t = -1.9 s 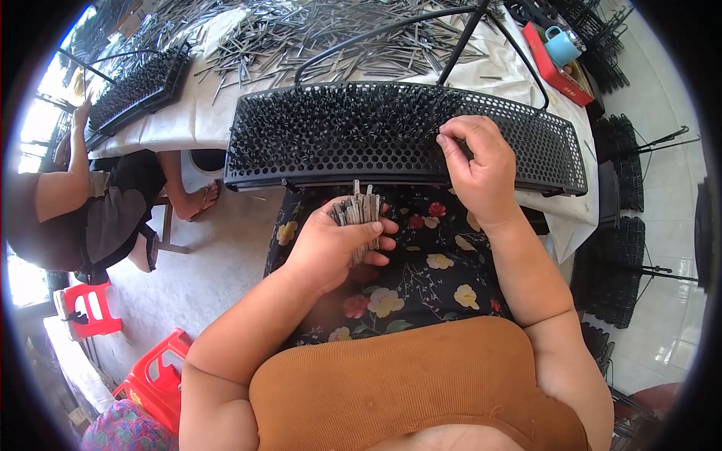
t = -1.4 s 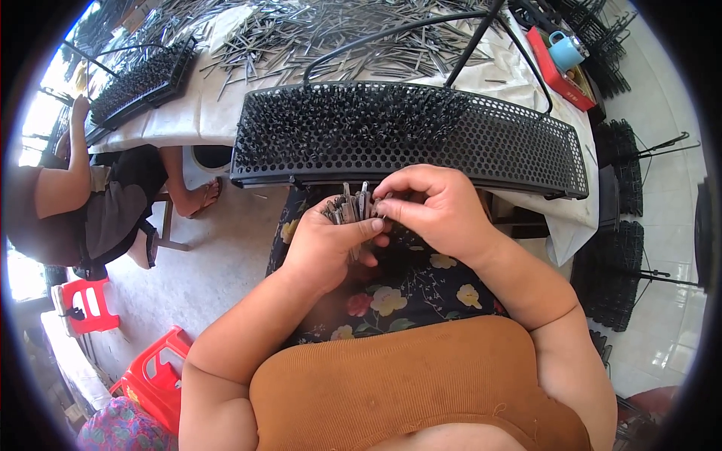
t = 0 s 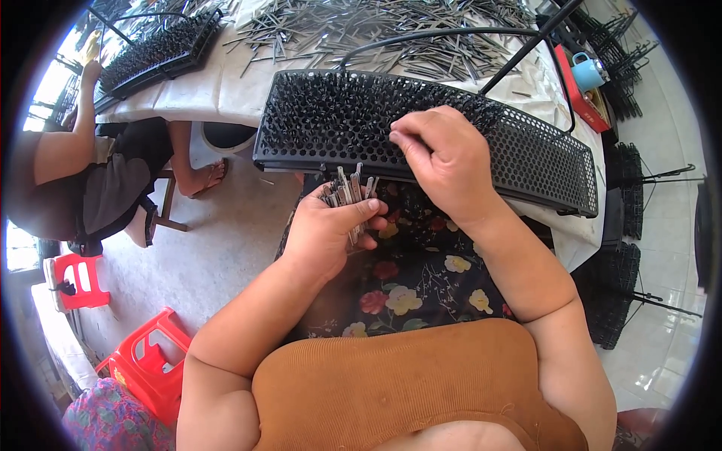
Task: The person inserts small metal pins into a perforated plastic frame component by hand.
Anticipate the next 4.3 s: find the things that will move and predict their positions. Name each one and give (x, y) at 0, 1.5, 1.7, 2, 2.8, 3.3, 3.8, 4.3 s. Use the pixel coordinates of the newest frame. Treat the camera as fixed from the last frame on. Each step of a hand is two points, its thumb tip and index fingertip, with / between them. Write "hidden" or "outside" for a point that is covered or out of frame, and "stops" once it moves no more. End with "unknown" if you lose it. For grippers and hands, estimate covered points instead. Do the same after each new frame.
bundle of metal pins: (350, 193) (360, 200) (363, 203) (369, 208) (365, 205) (365, 206) (371, 210) (370, 202)
thin metal pin: hidden (379, 187) (383, 191) (391, 197) (420, 140) hidden hidden hidden
thin metal pin: hidden hidden hidden hidden (392, 202) (403, 202) (434, 148) hidden
left hand: (374, 202)/(369, 193) (384, 212)/(382, 206) unknown
right hand: (399, 138)/(404, 129) (400, 143)/(400, 130) (403, 146)/(403, 134) (403, 174)/(407, 165) (433, 141)/(438, 135) (404, 194)/(401, 179) (451, 144)/(452, 134) (426, 149)/(425, 134)

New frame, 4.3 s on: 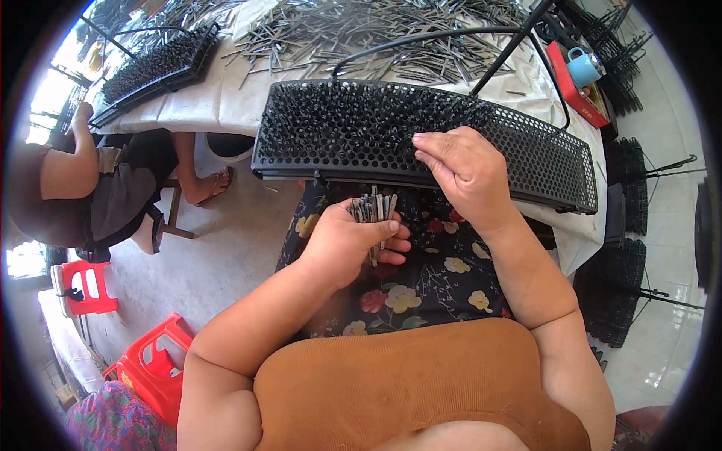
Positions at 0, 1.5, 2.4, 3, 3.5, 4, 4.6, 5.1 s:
bundle of metal pins: (373, 211) (401, 204) (402, 202) hidden hidden hidden hidden hidden
left hand: (398, 225)/(397, 219) (419, 222)/(416, 215) (416, 220)/(414, 214) (417, 263)/(428, 251) (421, 267)/(426, 254) (430, 259)/(440, 236) (425, 276)/(428, 256) (429, 238)/(435, 228)
right hand: (426, 158)/(424, 144) (445, 164)/(447, 162) (441, 164)/(439, 156) (379, 247)/(360, 223) (382, 261)/(355, 219) (384, 260)/(353, 218) (383, 270)/(352, 229) (391, 244)/(374, 203)

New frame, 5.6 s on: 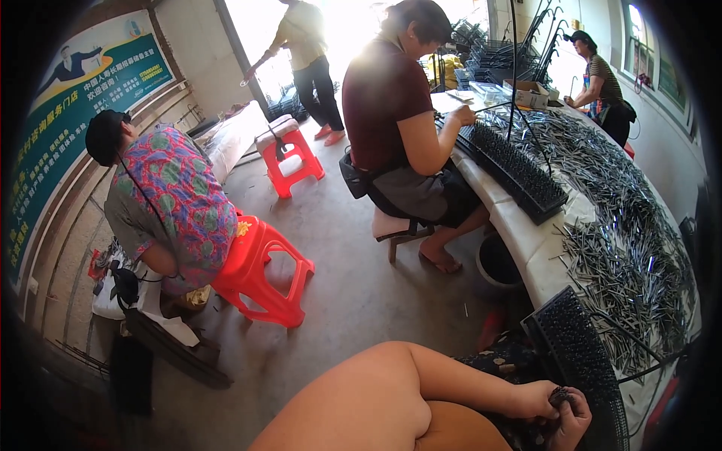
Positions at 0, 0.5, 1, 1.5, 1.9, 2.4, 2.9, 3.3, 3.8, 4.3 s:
bundle of metal pins: (558, 397) (560, 394) (541, 398) (537, 387) (538, 383) (536, 388) stops
left hand: (553, 416)/(557, 413) (556, 411)/(556, 411) (544, 412)/(544, 414) (537, 409)/(535, 410) stops
right hand: (564, 399)/(561, 393) (566, 395)/(563, 389) (559, 404)/(568, 393) (599, 387)/(607, 382) (598, 386)/(608, 380) (595, 389)/(604, 383) (596, 391)/(606, 384) stops

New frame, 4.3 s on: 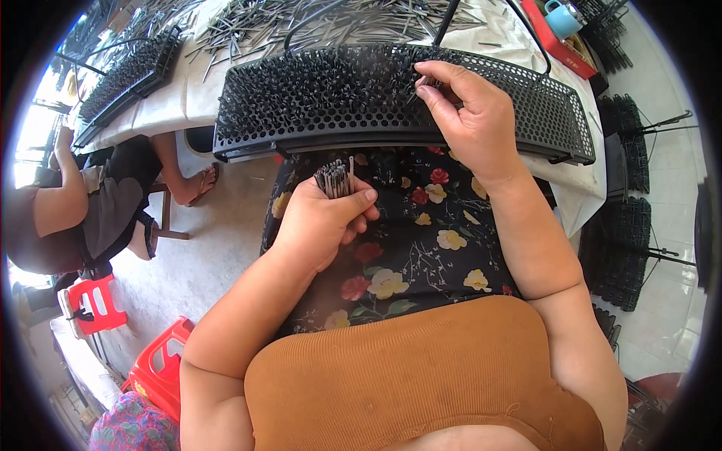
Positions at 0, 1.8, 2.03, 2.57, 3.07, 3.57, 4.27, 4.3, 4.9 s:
bundle of metal pins: (335, 180) (345, 184) (343, 183) (342, 180) (339, 180) (339, 179) (335, 179) (335, 179) (319, 180)
left hand: (371, 193)/(369, 194) (379, 199)/(375, 200) (377, 197)/(374, 198) (374, 196)/(372, 200) (373, 195)/(370, 196) (373, 193)/(368, 196) (366, 194)/(361, 196) (366, 194)/(361, 196) (356, 187)/(356, 189)
right hand: (424, 90)/(422, 70) (428, 96)/(418, 91) (435, 94)/(421, 83) (432, 88)/(429, 70) (437, 88)/(431, 70) (432, 92)/(427, 77) (330, 94)/(327, 86) (330, 95)/(327, 88) (354, 137)/(348, 122)

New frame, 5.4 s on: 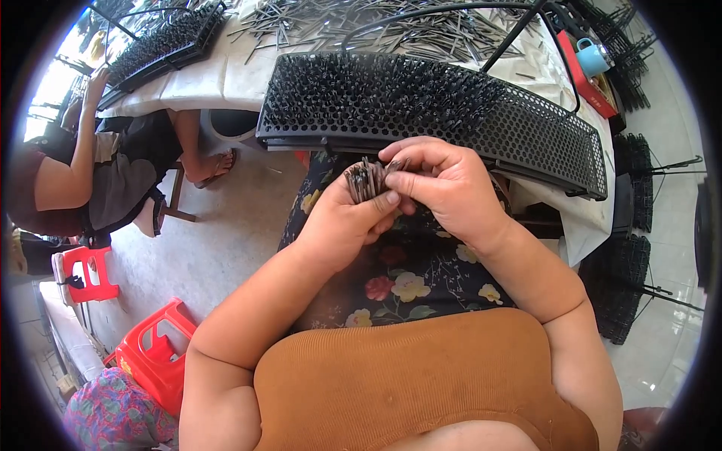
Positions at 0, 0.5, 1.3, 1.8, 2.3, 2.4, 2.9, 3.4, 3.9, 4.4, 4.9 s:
small bunch of metal pins: (394, 169) (407, 149) hidden hidden hidden hidden hidden hidden hidden hidden hidden
small bunch of metal pins: hidden hidden hidden hidden hidden hidden hidden hidden (410, 174) (416, 161) (459, 124)
right hand: (395, 175)/(390, 165) (417, 130)/(416, 116) (402, 112)/(400, 93) (410, 110)/(408, 92) (412, 110)/(408, 93) (413, 110)/(408, 94) (417, 115)/(416, 98) (421, 125)/(416, 109) (405, 185)/(397, 172) (416, 170)/(411, 152) (469, 129)/(473, 116)

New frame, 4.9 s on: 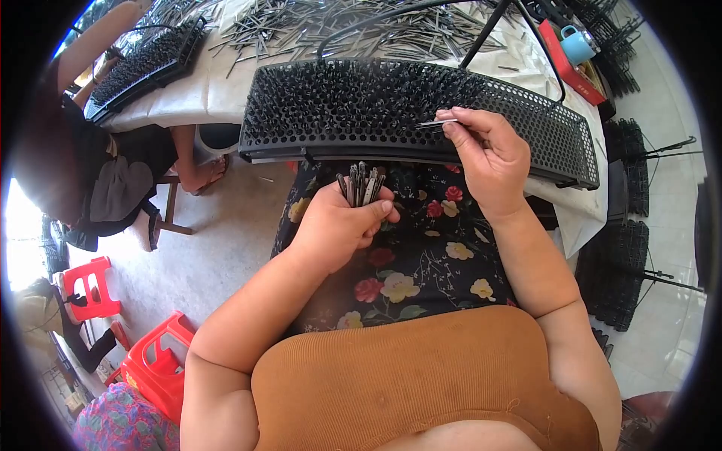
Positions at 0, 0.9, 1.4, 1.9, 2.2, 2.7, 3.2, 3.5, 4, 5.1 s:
small bunch of metal pins: (440, 123) (430, 128) (418, 122) hidden hidden hidden hidden hidden hidden hidden
thin metal pin: hidden hidden hidden hidden hidden hidden (407, 174) (436, 151) hidden hidden
left hand: (387, 204)/(387, 197) (387, 205)/(386, 196) (385, 202)/(385, 195) (386, 203)/(386, 196) (384, 202)/(385, 196) (389, 197)/(399, 194) stops
right hand: (451, 126)/(453, 114) (446, 130)/(444, 119) (426, 122)/(429, 109) (422, 125)/(420, 114) (423, 129)/(416, 116) (417, 172)/(410, 159) (420, 168)/(420, 165) (447, 138)/(457, 125) (445, 146)/(446, 137) (465, 136)/(470, 129)

